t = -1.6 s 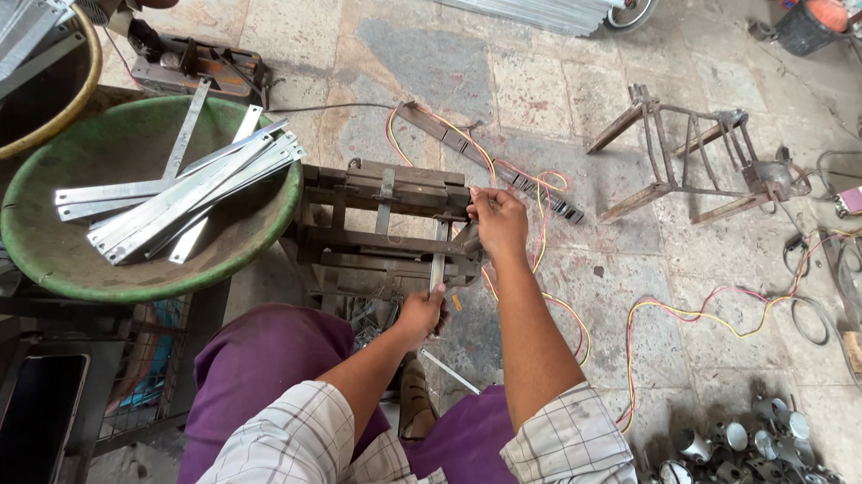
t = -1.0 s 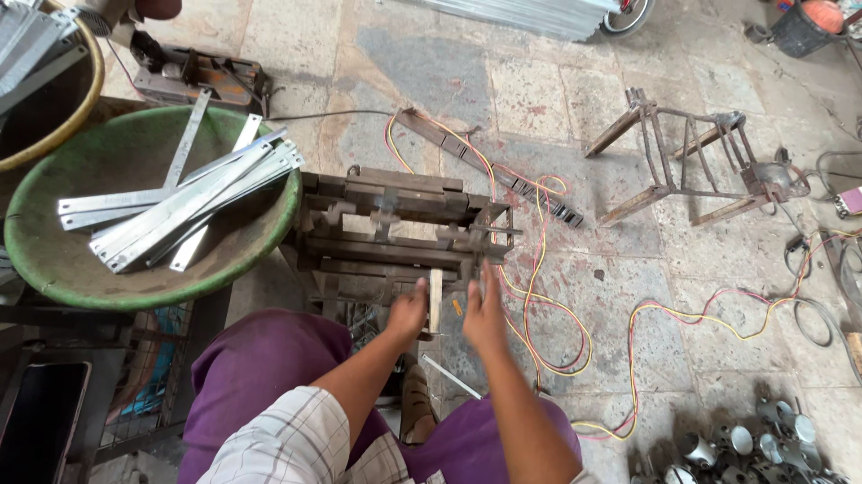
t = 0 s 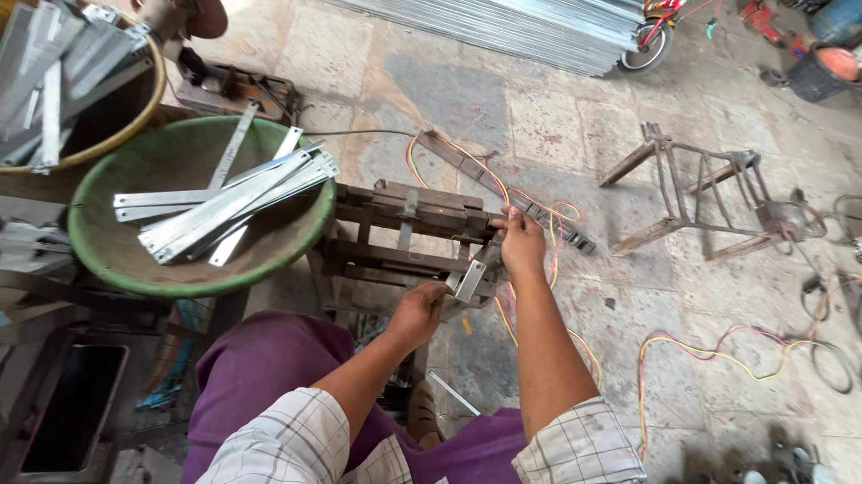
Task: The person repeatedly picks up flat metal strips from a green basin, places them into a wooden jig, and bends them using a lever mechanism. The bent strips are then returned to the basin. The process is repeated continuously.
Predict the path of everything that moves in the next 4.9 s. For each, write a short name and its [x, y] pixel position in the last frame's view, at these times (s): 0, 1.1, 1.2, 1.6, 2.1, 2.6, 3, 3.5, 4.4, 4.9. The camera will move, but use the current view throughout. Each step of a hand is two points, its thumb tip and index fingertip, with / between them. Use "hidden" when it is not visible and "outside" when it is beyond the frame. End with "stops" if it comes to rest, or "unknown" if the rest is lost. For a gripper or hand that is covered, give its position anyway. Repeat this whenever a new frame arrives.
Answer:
metal bending lever: [493, 249] [487, 259] [488, 261] [479, 265] [479, 257] [483, 266] [481, 261] [479, 259] [482, 255] [484, 299]
silver metal strip: [462, 289] [438, 335] [422, 353] hidden hidden hidden hidden hidden hidden hidden
silver metal strip: hidden hidden hidden hidden [246, 212] [451, 353] [446, 326] [450, 322] [446, 312] [453, 333]
left hand: [441, 298]/[449, 292] [418, 340]/[422, 333] [414, 341]/[415, 327] [317, 222]/[314, 207] [248, 211]/[248, 202] [445, 343]/[446, 330] [443, 330]/[438, 328] [450, 324]/[444, 322] [445, 314]/[442, 310] [440, 315]/[450, 298]
right hand: [512, 210]/[500, 210] [506, 213]/[495, 215] [506, 212]/[494, 215] [482, 233]/[478, 227] [472, 226]/[470, 217] [487, 223]/[484, 214] [483, 222]/[480, 213] [478, 223]/[481, 214] [476, 246]/[479, 234] [482, 314]/[496, 291]

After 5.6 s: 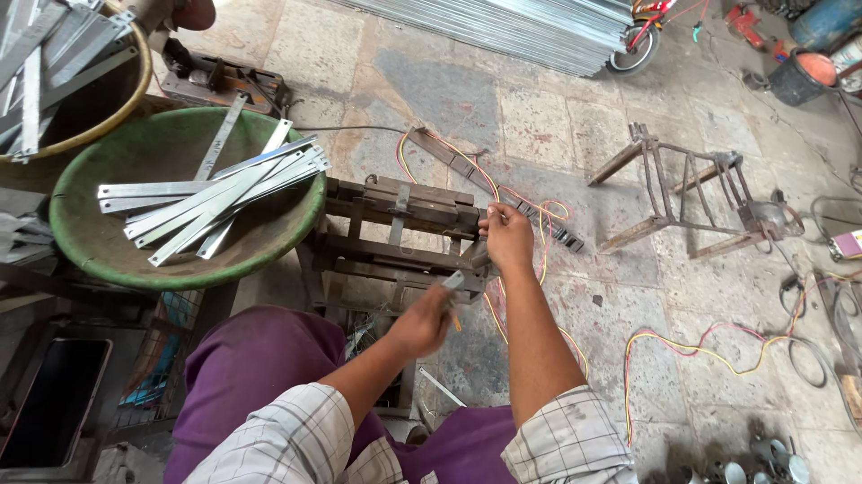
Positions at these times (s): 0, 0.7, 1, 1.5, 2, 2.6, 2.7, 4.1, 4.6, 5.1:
metal bending lever: [478, 249] [476, 255] [474, 252] [474, 252] [477, 293] [489, 239] [487, 243] [484, 244] [478, 252] [473, 251]
silver metal strip: [447, 293] [442, 311] [438, 293] [444, 284] [448, 302] [464, 281] [471, 295] hidden hidden hidden
silver metal strip: hidden hidden hidden hidden hidden hidden hidden [446, 288] [442, 340] [439, 308]
left hand: [453, 310]/[452, 294] [436, 335]/[439, 334] [437, 303]/[433, 307] [441, 303]/[439, 307] [438, 299]/[439, 291] [448, 290]/[449, 282] [446, 309]/[451, 305] [438, 289]/[439, 281] [441, 342]/[435, 333] [440, 304]/[435, 303]
right hand: [490, 209]/[488, 208] [482, 215]/[483, 210] [482, 216]/[481, 211] [481, 217]/[481, 212] [485, 307]/[503, 292] [512, 200]/[515, 195] [507, 202]/[508, 196] [497, 198]/[501, 190] [489, 206]/[496, 198] [486, 206]/[493, 199]

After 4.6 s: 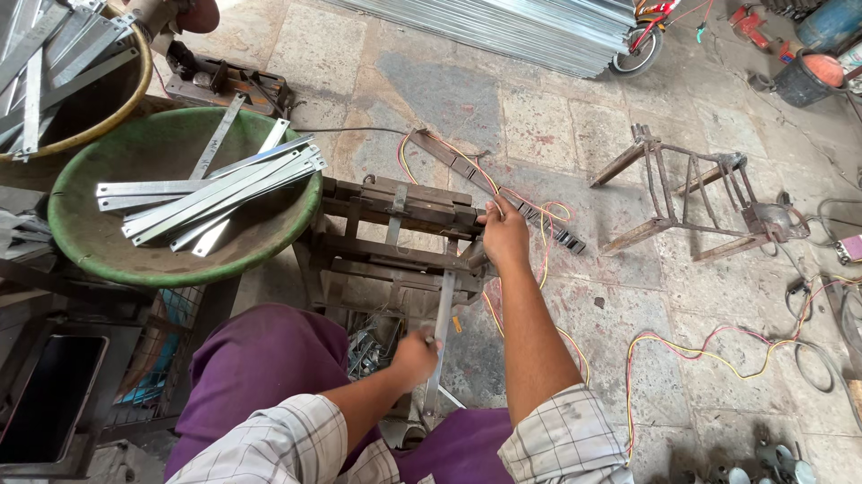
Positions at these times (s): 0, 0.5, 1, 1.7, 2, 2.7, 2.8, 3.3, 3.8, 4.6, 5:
silver metal strip: [440, 339] [438, 307] [442, 315] [461, 296] [463, 282] [438, 320] [440, 319] [438, 319] [438, 315] [442, 290] [449, 292]
left hand: [439, 340]/[434, 331] [439, 302]/[434, 301] [442, 293]/[438, 293] [447, 287]/[452, 277] [452, 289]/[450, 280] [447, 336]/[448, 341] [451, 335]/[450, 339] [453, 334]/[445, 339] [448, 336]/[445, 336] [455, 303]/[442, 319] [449, 311]/[451, 312]
right hand: [489, 204]/[496, 197] [486, 204]/[494, 198] [478, 260]/[491, 243] [502, 214]/[504, 201] [498, 198]/[497, 192] [483, 205]/[499, 193] stops

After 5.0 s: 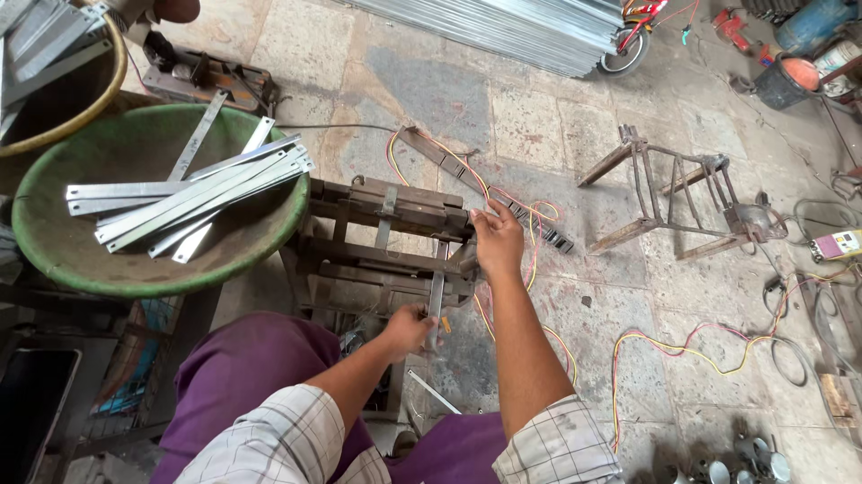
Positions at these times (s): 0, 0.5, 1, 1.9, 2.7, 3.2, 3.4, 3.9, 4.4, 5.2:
metal bending lever: [469, 253] [471, 244] [467, 296] [479, 243] [478, 246] [477, 245] [477, 243] [477, 244] [469, 254] [463, 257]
silver metal strip: [435, 298] [435, 290] [437, 308] [450, 285] hidden hidden hidden hidden hidden hidden
silver metal strip: hidden hidden hidden hidden hidden hidden [209, 187] [388, 213] [423, 343] [424, 316]
left hand: [435, 317]/[438, 318] [436, 311]/[438, 316] [418, 300]/[422, 296] [427, 295]/[434, 288] [395, 304]/[400, 292] [226, 176]/[232, 163] [229, 173]/[232, 158] [382, 238]/[391, 227] [419, 338]/[423, 331] [420, 310]/[420, 303]
right hand: [473, 212]/[487, 202] [473, 227]/[480, 221] [477, 311]/[485, 295] [506, 204]/[500, 203] [501, 200]/[496, 198] [500, 199]/[495, 198] [501, 200]/[497, 197] [498, 202]/[492, 204] [489, 207]/[485, 206] [480, 209]/[478, 207]

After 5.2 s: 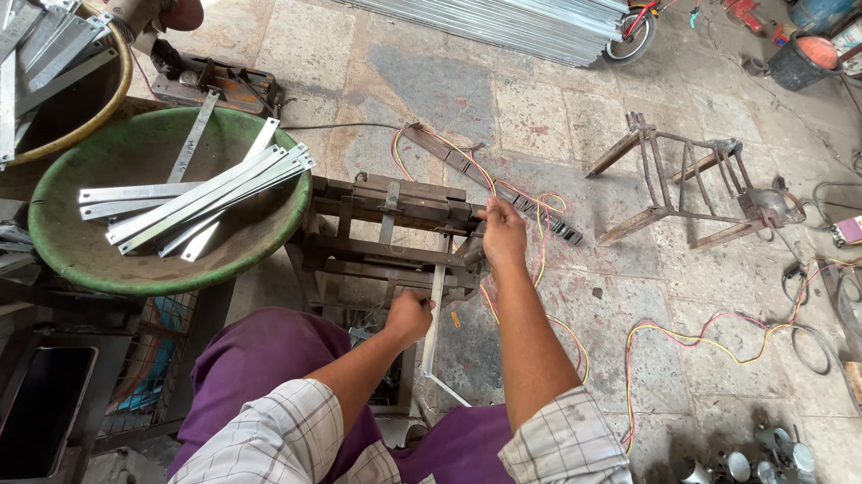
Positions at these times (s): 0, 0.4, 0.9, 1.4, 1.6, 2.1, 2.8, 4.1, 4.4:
metal bending lever: [474, 250] [477, 252] [471, 294] [479, 245] stops
silver metal strip: [435, 309] [436, 316] [439, 330] [463, 277] [455, 280] [450, 275] [449, 282] [442, 281] [441, 283]
left hand: [431, 303]/[431, 296] [431, 298]/[430, 297] [425, 309]/[441, 287] [455, 281]/[454, 274] [450, 290]/[444, 275] [447, 283]/[442, 273] [439, 306]/[440, 305] [443, 297]/[444, 303] [443, 296]/[444, 303]
right hand: [490, 202]/[488, 200] [486, 264]/[488, 252] [486, 298]/[494, 283] [504, 195]/[504, 189] [498, 201]/[499, 196] [492, 198]/[500, 194] [490, 197]/[497, 193] [488, 197]/[498, 195] [487, 231]/[490, 225]

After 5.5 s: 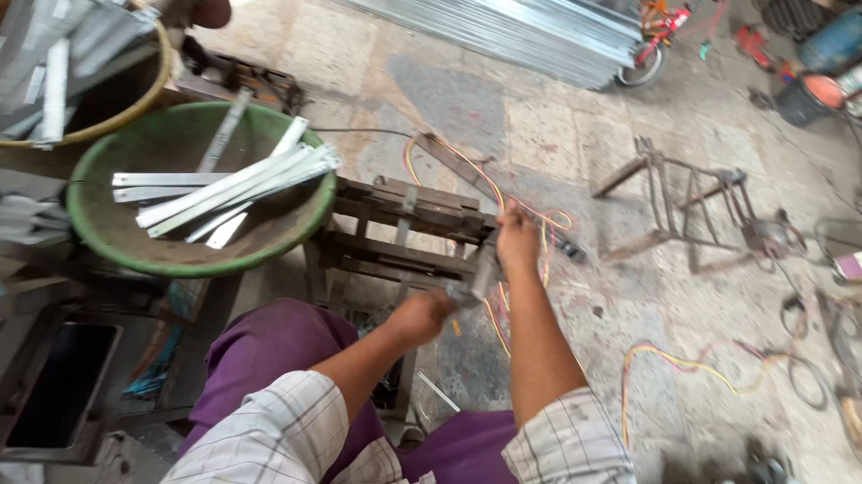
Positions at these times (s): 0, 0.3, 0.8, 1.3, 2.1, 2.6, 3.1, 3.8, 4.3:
metal bending lever: [489, 251] [488, 255] [485, 252] [488, 252] [485, 262] [483, 254] [483, 254] [489, 273] [491, 271]
silver metal strip: [471, 289] [429, 341] hidden hidden hidden hidden hidden hidden hidden
silver metal strip: hidden hidden hidden [244, 192] [439, 332] [446, 309] [447, 312] [450, 325] [458, 326]
left hand: [446, 318]/[458, 311] [413, 338]/[423, 330] [252, 187]/[242, 163] [260, 148]/[259, 142] [440, 317]/[437, 317] [447, 303]/[442, 303] [447, 302]/[443, 302] [440, 295]/[437, 295] [447, 300]/[459, 287]
right hand: [511, 205]/[504, 217] [512, 206]/[504, 210] [510, 204]/[503, 209] [511, 205]/[505, 207] [505, 213]/[499, 218] [501, 220]/[496, 224] [502, 217]/[498, 217] [491, 285]/[497, 274] [508, 279]/[518, 263]

